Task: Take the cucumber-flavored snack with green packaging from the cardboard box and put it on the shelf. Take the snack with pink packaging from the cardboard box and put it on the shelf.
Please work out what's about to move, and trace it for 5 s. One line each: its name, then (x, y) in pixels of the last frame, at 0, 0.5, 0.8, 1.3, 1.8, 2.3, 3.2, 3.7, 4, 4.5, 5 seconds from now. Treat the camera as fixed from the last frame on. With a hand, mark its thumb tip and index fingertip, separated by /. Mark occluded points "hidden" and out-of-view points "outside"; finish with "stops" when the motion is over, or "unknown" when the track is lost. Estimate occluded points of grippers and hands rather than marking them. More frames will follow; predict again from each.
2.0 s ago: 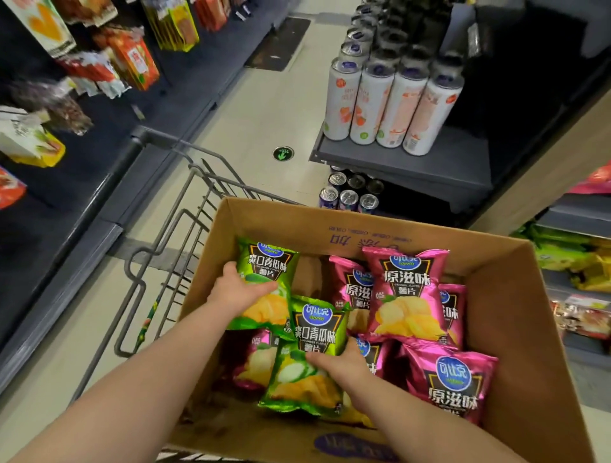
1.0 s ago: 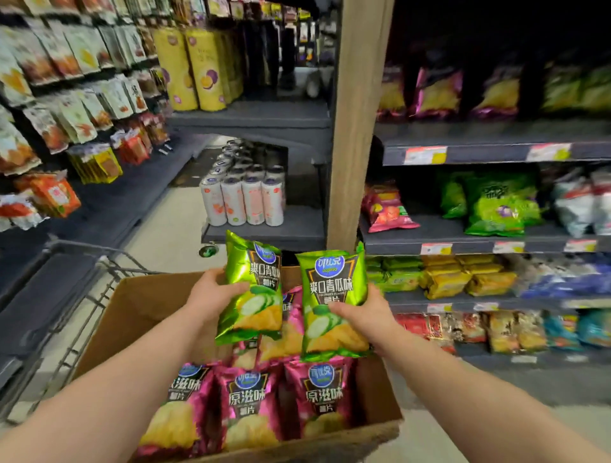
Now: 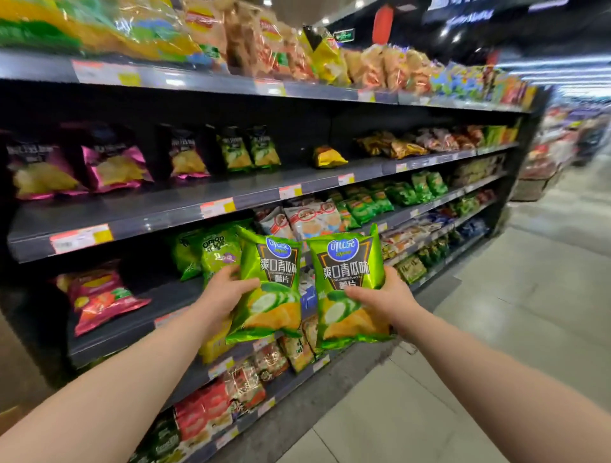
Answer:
green cucumber chip bag: (268, 286) (288, 208) (281, 182) (264, 158) (245, 153) stops
green cucumber chip bag: (349, 288) (342, 208) (329, 177) (310, 151) (287, 148) (274, 154) stops
left hand: (260, 282)/(251, 271) (281, 201)/(276, 194) (275, 175)/(267, 169) (258, 154)/(251, 150) (240, 149)/(227, 145) (238, 150)/(238, 152) (244, 152)/(217, 143) (260, 170)/(233, 152) (252, 209)/(218, 191) (173, 398)/(73, 415) outside
right hand: (343, 291)/(365, 274) (337, 207)/(355, 199) (326, 175)/(337, 169) (310, 148)/(315, 142) (288, 145)/(293, 139) (276, 151)/(278, 148) (277, 151)/(283, 139) (273, 167)/(264, 150) (264, 198)/(247, 179) (195, 316)/(153, 293) outside

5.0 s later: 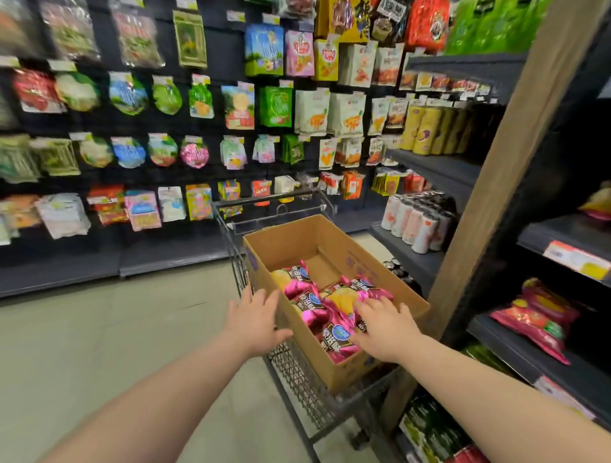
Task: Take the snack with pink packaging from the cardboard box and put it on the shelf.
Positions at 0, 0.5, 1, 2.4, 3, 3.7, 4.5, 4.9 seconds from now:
pink chip bag: (308, 310) (308, 310) (308, 310) (306, 309) (318, 274) (415, 280) outside outside
pink chip bag: (351, 296) (351, 296) (351, 296) (358, 299) (366, 278) (490, 300) outside outside
left hand: (294, 326)/(277, 283) (308, 273)/(297, 245) (315, 288)/(314, 269) (301, 308)/(303, 302) (316, 273)/(316, 269) (411, 279)/(412, 268) outside/(597, 216) outside
right hand: (348, 330)/(352, 296) (349, 286)/(354, 268) (362, 296)/(370, 285) (355, 292)/(377, 309) (363, 272)/(385, 283) (484, 297)/(548, 309) outside outside

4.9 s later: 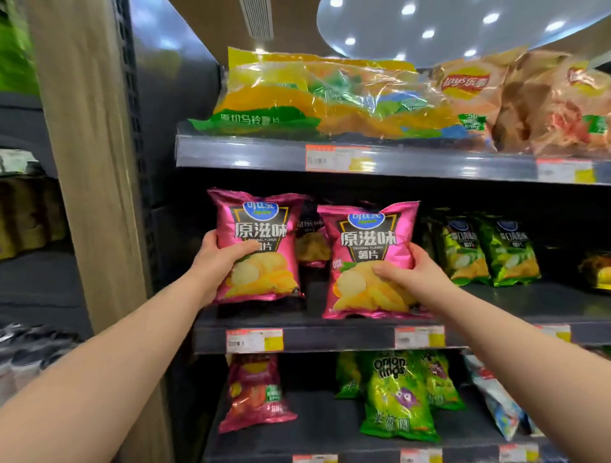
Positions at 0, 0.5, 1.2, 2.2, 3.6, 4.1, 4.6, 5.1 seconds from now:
pink chip bag: (369, 260) (334, 243) (316, 242) stops
left hand: (257, 241)/(233, 231) (255, 236)/(237, 230) (246, 241)/(234, 229) (275, 277)/(259, 236) unknown
right hand: (371, 265)/(396, 241) (335, 245)/(349, 235) (319, 249)/(331, 232) (311, 280)/(313, 244) unknown

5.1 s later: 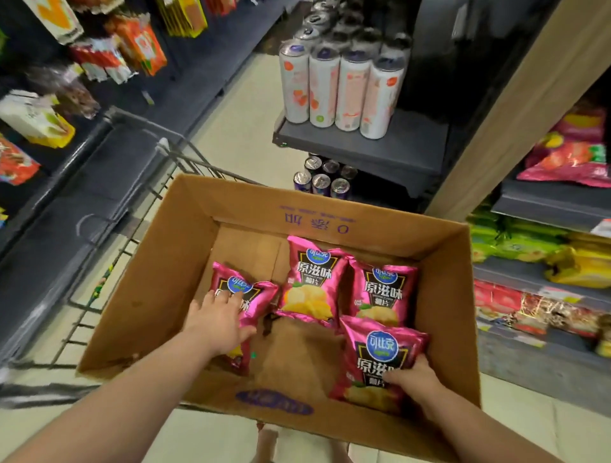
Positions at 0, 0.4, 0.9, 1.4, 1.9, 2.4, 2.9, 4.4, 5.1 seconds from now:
pink chip bag: (239, 310) (230, 313) (235, 315) (229, 296) (311, 243) outside outside outside outside
pink chip bag: (376, 365) (354, 360) (305, 348) (294, 328) (406, 304) outside outside outside outside
left hand: (255, 322)/(238, 284) (229, 319)/(207, 280) (236, 322)/(222, 306) (228, 303)/(217, 283) (304, 260)/(289, 217) outside/(598, 297) outside outside outside
right hand: (383, 384)/(408, 359) (353, 391)/(378, 355) (308, 367)/(330, 339) (294, 337)/(313, 317) (410, 328)/(435, 305) outside unknown

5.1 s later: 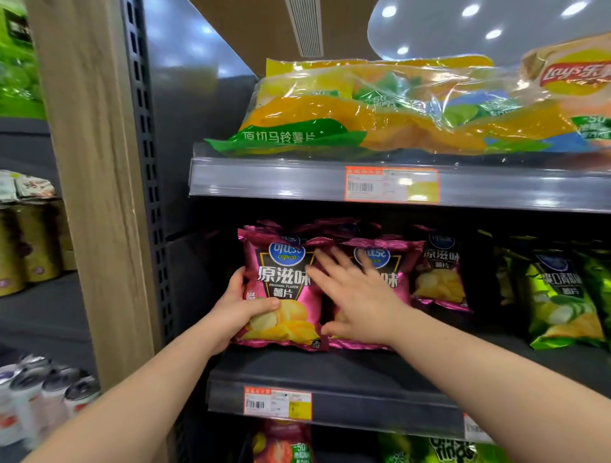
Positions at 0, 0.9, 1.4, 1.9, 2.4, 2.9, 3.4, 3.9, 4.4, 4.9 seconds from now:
pink chip bag: (374, 286) (363, 296) stops
left hand: (280, 304)/(257, 266) (273, 303)/(234, 254) (273, 363)/(252, 288) outside unknown
right hand: (319, 327)/(304, 261) (302, 323)/(287, 267) (310, 374)/(299, 301) outside outside unknown

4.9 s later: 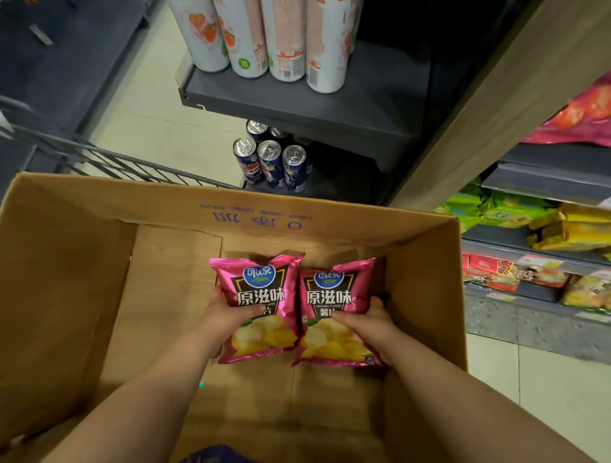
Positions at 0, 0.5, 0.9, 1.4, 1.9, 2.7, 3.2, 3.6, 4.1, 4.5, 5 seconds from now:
pink chip bag: (258, 307) (236, 300) (242, 277) outside hidden hidden hidden hidden outside outside outside
pink chip bag: (335, 313) (326, 327) (411, 389) hidden hidden hidden hidden hidden hidden hidden hidden
left hand: (263, 312)/(240, 289) (232, 326)/(196, 294) (202, 401)/(159, 265) unknown
right hand: (329, 317)/(354, 301) (316, 342)/(358, 316) (403, 453)/(496, 382) unknown

